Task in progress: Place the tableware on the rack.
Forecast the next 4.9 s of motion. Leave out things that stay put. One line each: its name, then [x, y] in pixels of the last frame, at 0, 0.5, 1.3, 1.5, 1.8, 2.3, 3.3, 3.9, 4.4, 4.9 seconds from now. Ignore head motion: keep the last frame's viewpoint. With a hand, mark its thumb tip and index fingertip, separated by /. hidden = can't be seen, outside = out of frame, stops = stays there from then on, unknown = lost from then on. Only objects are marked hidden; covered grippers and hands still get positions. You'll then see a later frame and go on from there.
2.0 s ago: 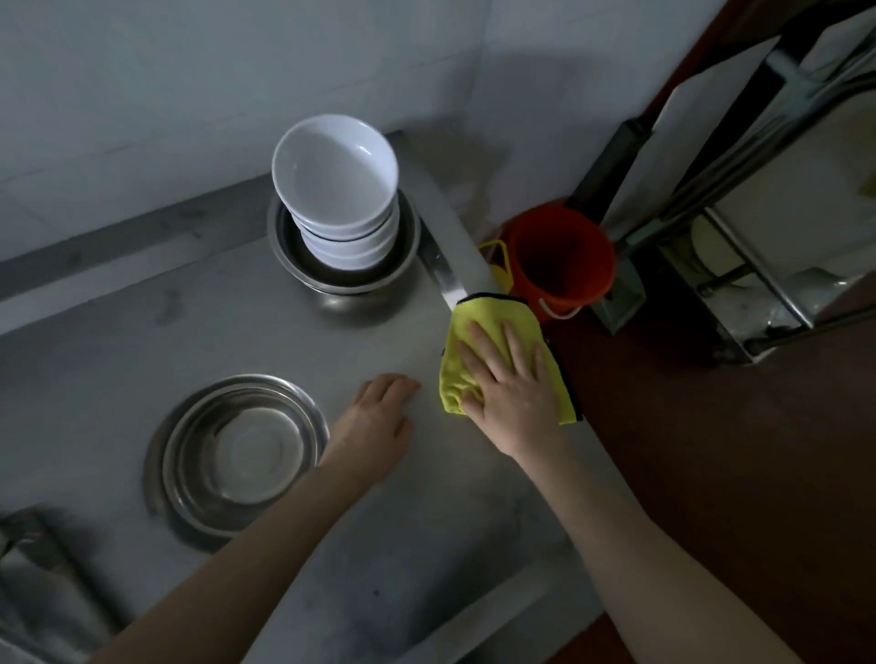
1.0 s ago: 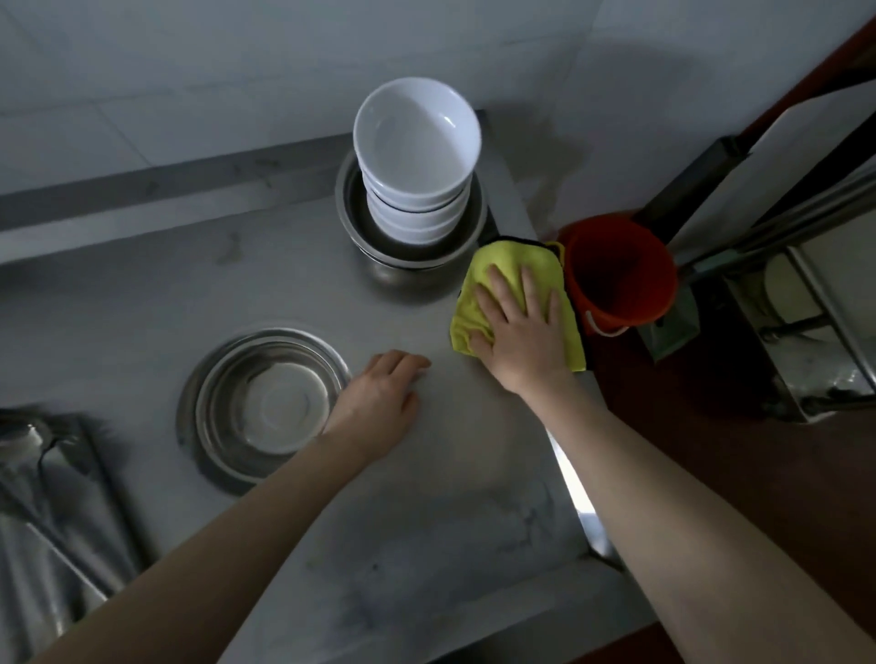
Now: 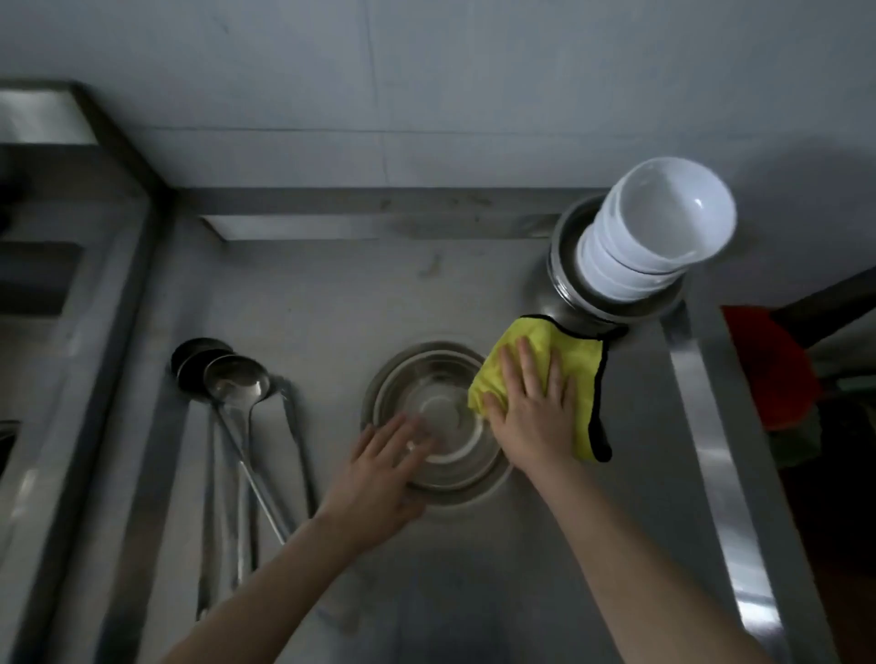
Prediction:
yellow cloth with black trim: [542, 383] [421, 275] [371, 286] [307, 281] [264, 273] stops
bunch of steel ladles: [241, 445] [241, 445] [241, 445] [241, 445] [241, 445] [241, 445] [249, 430] [295, 436] [315, 437] [328, 431]
left hand: [417, 518]/[428, 447] [355, 410]/[342, 354] [290, 384]/[289, 351] [247, 392]/[242, 359] [219, 404]/[202, 369] [274, 504]/[168, 462] [212, 518]/[189, 463] [231, 529]/[210, 486] [245, 526]/[227, 476] [250, 494]/[245, 470]
right hand: [486, 399]/[504, 358] [374, 300]/[382, 262] [327, 317]/[332, 284] [266, 315]/[263, 274] [220, 308]/[220, 276] [280, 433]/[184, 431] [233, 447]/[160, 434] [270, 482]/[241, 439] [280, 469]/[258, 436] [320, 467]/[287, 430]

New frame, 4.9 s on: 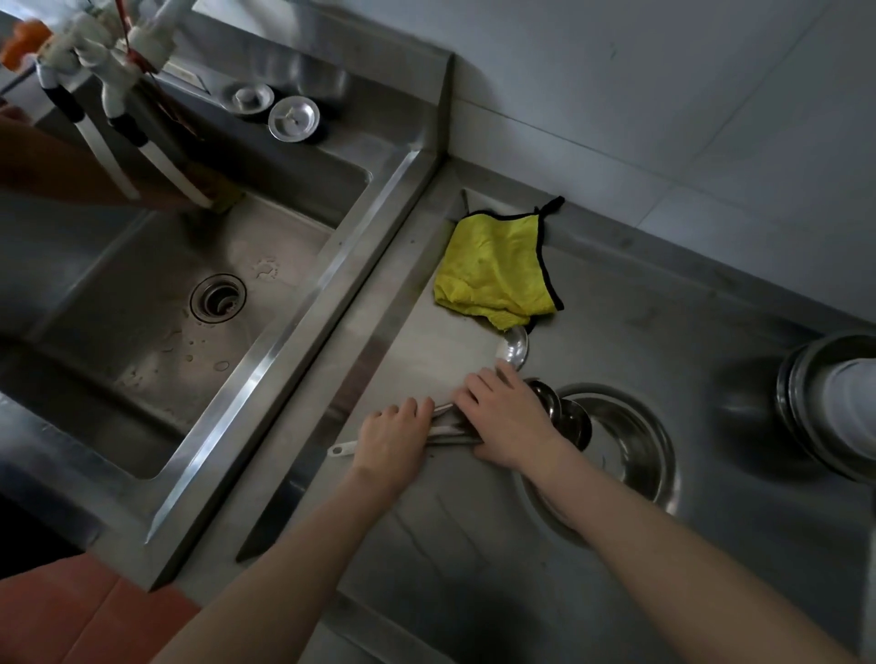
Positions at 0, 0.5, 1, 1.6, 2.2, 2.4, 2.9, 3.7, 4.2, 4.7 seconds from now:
bunch of steel ladles: [479, 418] [473, 426] [445, 422] [274, 592] hidden hidden hidden hidden hidden hidden
left hand: [417, 440]/[421, 419] [395, 471]/[409, 446] [356, 464]/[364, 432] outside/[134, 635] unknown
right hand: [482, 451]/[469, 405] [480, 439]/[464, 413] [448, 446]/[434, 409] [312, 624]/[249, 579] unknown

